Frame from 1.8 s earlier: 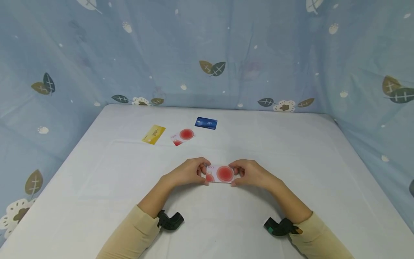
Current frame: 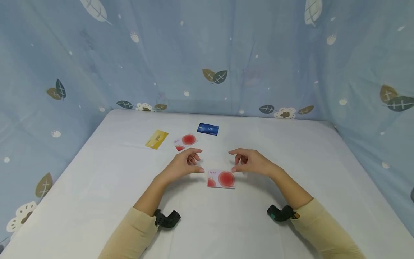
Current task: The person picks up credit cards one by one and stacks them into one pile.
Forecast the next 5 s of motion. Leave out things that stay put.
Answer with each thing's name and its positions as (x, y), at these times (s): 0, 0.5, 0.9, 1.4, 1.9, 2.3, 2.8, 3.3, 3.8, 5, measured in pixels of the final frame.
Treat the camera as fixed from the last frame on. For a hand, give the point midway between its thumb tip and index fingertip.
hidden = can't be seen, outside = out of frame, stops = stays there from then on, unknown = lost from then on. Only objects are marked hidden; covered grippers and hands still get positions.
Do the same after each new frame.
blue VIP card: (208, 129) (208, 129) (208, 129) (208, 129) (208, 129) (208, 129) (208, 129) (209, 130) (209, 132) (210, 139)
left hand: (201, 161) (195, 149) (197, 141) (201, 137) (202, 134) (203, 135) (203, 135) stops
right hand: (230, 163) (224, 151) (221, 143) (220, 140) (214, 137) (215, 138) (213, 137) (214, 139) (215, 135) (216, 141)

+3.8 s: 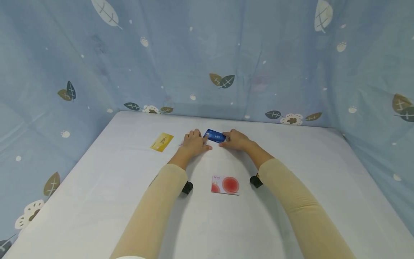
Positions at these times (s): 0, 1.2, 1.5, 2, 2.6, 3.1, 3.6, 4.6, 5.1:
blue VIP card: (215, 136) (216, 144) (217, 145) (217, 145) (218, 144) (220, 143) (221, 146) (224, 157) (224, 168)
left hand: (209, 141) (208, 142) (208, 144) (208, 144) (210, 142) (211, 142) (212, 146) (214, 158) (214, 169)
right hand: (220, 139) (221, 145) (222, 147) (224, 147) (224, 146) (226, 146) (228, 150) (232, 162) (233, 173)

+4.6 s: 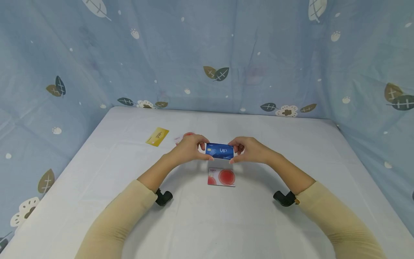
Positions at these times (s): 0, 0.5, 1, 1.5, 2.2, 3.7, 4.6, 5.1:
blue VIP card: (219, 151) (220, 161) (222, 167) (223, 169) (222, 172) (221, 176) stops
left hand: (209, 153) (210, 163) (211, 167) (212, 170) (211, 175) stops
right hand: (228, 156) (229, 167) (230, 172) (231, 175) (231, 177) (230, 180) (230, 180) (232, 171)

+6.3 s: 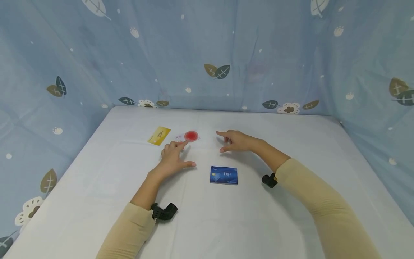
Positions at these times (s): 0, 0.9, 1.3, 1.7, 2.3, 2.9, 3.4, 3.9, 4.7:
white card with red circles: (188, 137) (187, 139) (191, 143) (191, 144) (193, 146) (195, 151) stops
left hand: (191, 153) (183, 146) (184, 149) (185, 150) (183, 150) (184, 152) (185, 151) (187, 154) (188, 153)
right hand: (217, 143) (198, 145) (199, 143) (195, 142) (199, 144) (203, 149) stops

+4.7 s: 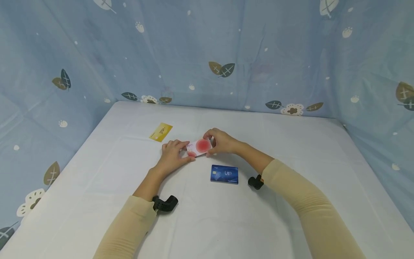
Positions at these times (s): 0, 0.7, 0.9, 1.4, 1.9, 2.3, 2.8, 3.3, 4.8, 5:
white card with red circles: (199, 148) (204, 149) (206, 149) (213, 153) (222, 158) (226, 159) (228, 166) (228, 170) (225, 173) (225, 173)
left hand: (190, 151) (195, 151) (196, 152) (203, 156) (212, 161) (215, 164) (218, 168) (217, 173) (214, 176) (213, 176)
right hand: (204, 147) (210, 149) (212, 150) (220, 156) (230, 162) (234, 163) (236, 170) (236, 175) (233, 179) (233, 179)

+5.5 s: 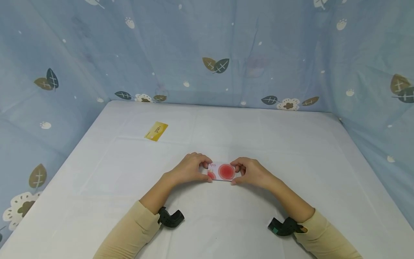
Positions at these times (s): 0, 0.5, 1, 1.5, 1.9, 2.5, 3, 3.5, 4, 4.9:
left hand: (210, 174) (210, 174) (208, 172) (207, 164) (200, 159) (187, 151) (166, 142) (150, 135) (148, 136) (149, 138)
right hand: (230, 177) (230, 177) (230, 175) (226, 166) (226, 158) (218, 145) (207, 136) (195, 130) (183, 133) (165, 138)

